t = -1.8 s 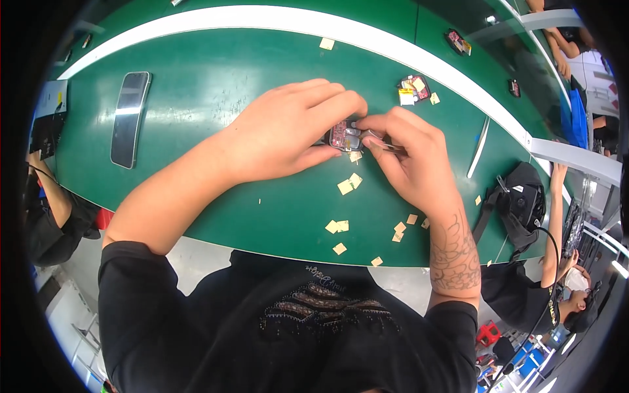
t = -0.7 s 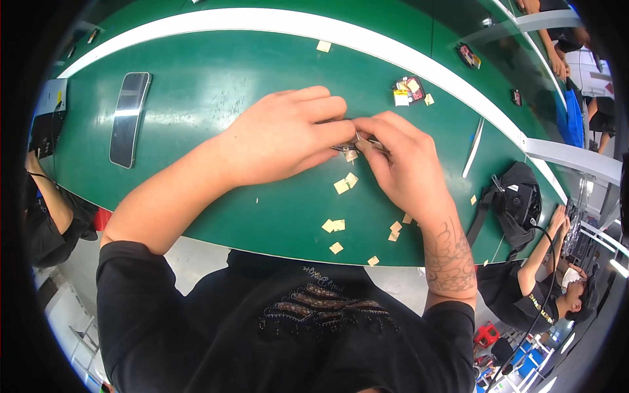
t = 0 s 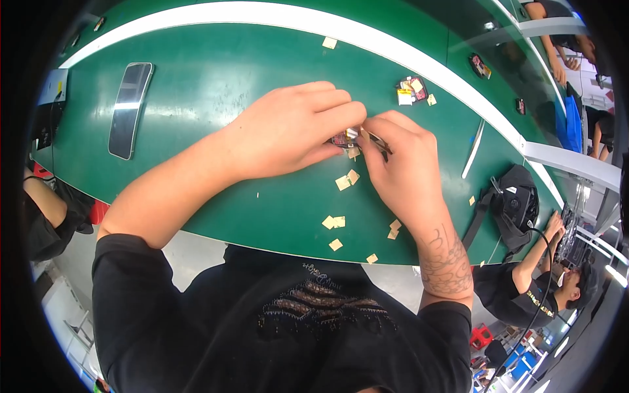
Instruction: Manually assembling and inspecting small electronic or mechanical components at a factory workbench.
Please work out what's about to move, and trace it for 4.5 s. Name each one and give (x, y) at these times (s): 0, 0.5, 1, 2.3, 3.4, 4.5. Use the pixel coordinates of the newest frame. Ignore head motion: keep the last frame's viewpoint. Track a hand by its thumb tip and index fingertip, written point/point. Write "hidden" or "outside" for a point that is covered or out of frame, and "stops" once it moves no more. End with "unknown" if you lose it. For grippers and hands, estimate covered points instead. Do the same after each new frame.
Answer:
small black watch case with battery: (345, 138) (357, 128) (389, 94) (494, 74) stops
small black watch case with battery: (478, 66) (478, 66) (478, 66) (420, 110) (351, 137) (363, 141)
metal tweezers: (378, 143) (432, 121) hidden hidden hidden (407, 132)
left hand: (334, 148)/(346, 126) (334, 147)/(343, 134) (348, 104)/(352, 89) (338, 105)/(393, 61) (337, 148)/(388, 107) (339, 147)/(389, 107)
right hand: (363, 139)/(357, 126) (401, 114)/(402, 101) (386, 109)/(391, 99) (421, 100)/(420, 82) (382, 150)/(381, 139) (370, 135)/(382, 126)

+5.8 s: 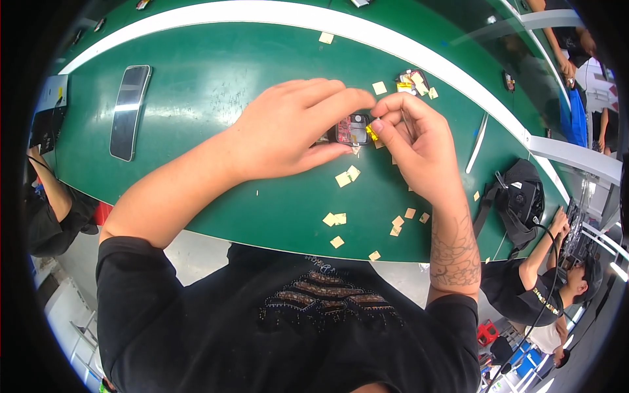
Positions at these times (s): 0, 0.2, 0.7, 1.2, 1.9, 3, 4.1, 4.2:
metal tweezers: (407, 125) (402, 125) (403, 129) (386, 134) (388, 132) (409, 118) (373, 132) (374, 132)
left hand: (341, 148)/(373, 99) (334, 147)/(353, 118) (332, 145)/(348, 127) (331, 143)/(343, 128) (337, 145)/(355, 111) (331, 151)/(352, 131) (333, 150)/(358, 122) (333, 150)/(358, 122)
right hand: (371, 126)/(372, 117) (371, 124)/(371, 116) (381, 134)/(372, 114) (364, 133)/(359, 116) (362, 137)/(359, 120) (383, 114)/(386, 112) (360, 139)/(365, 129) (360, 138)/(365, 128)

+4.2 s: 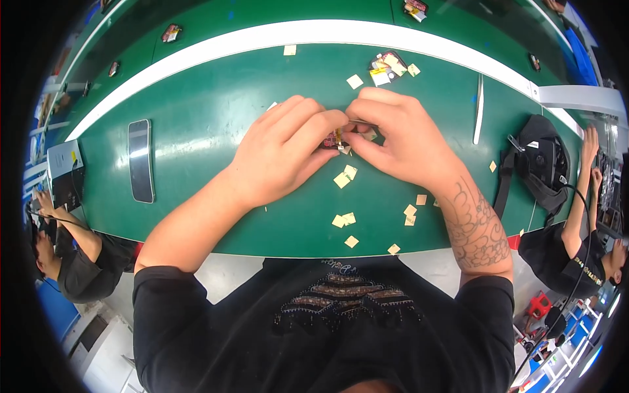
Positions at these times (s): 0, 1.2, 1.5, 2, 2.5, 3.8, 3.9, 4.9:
small black watch case with battery: (334, 140) hidden hidden (438, 13) stops
small black watch case with battery: (416, 9) (416, 9) (425, 17) (318, 104) (329, 105) (342, 110) stops
metal tweezers: (364, 126) hidden hidden hidden (360, 108) (373, 115) (374, 115) (381, 114)
left hand: (329, 152)/(340, 120) (417, 22)/outside (437, 32)/(456, 11) (330, 120)/(343, 86) (315, 121)/(328, 84) (322, 131)/(331, 95) (323, 131)/(332, 95) (323, 129)/(326, 95)
right hand: (352, 135)/(353, 124) (382, 67)/(368, 57) (403, 67)/(387, 48) (420, 67)/(402, 35) (365, 112)/(357, 100) (365, 121)/(364, 111) (367, 121)/(365, 110) (371, 117)/(375, 109)

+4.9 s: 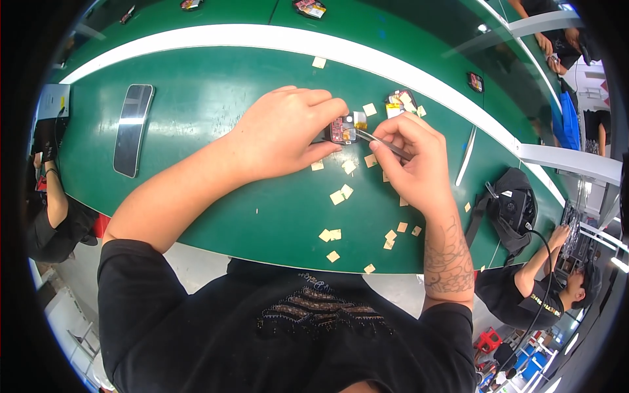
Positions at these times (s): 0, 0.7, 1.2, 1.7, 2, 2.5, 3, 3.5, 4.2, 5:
metal tweezers: (384, 144) (372, 143) (368, 143) (368, 142) stops
right hand: (375, 145)/(381, 139) (375, 151)/(377, 142) (375, 154)/(372, 142) (373, 150)/(372, 139) (373, 150)/(373, 137) (370, 149)/(371, 136) (371, 150)/(373, 138) (366, 149)/(367, 138) (368, 144)/(371, 139) (369, 148)/(374, 140)

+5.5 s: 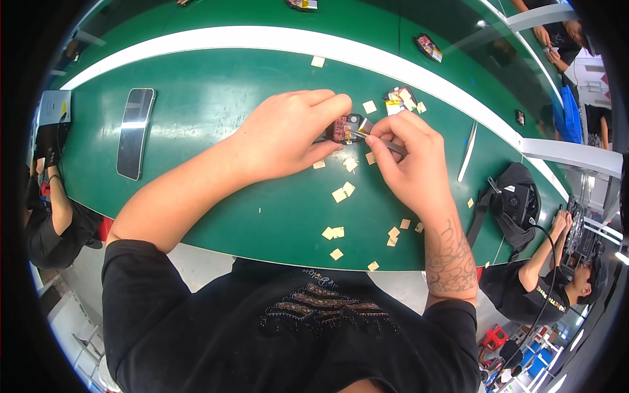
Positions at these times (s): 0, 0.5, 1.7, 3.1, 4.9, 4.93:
metal tweezers: (382, 142) (372, 143) (377, 141) (410, 137) (377, 146) (377, 147)
left hand: (333, 146)/(341, 116) (333, 145)/(340, 117) (333, 145)/(340, 117) (329, 141)/(341, 113) (324, 155)/(342, 141) (323, 155)/(342, 141)
right hand: (370, 141)/(377, 136) (369, 147)/(371, 136) (372, 143)/(371, 139) (386, 125)/(389, 124) (364, 143)/(360, 130) (364, 143)/(360, 129)

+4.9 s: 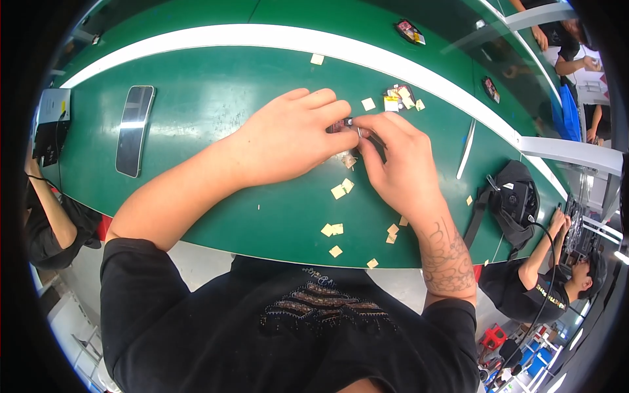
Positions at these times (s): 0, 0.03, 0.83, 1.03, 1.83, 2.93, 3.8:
metal tweezers: (376, 143) (376, 144) (389, 140) (387, 143) (369, 143) (403, 126) hidden
left hand: (323, 152)/(341, 138) (322, 153)/(341, 139) (330, 148)/(340, 125) (331, 149)/(341, 127) (330, 148)/(341, 127) (322, 135)/(337, 133) (448, 52)/(465, 42)
right hand: (363, 140)/(359, 127) (363, 140)/(359, 126) (363, 141)/(360, 126) (363, 143)/(358, 129) (360, 139)/(353, 130) (378, 120)/(377, 107) outside

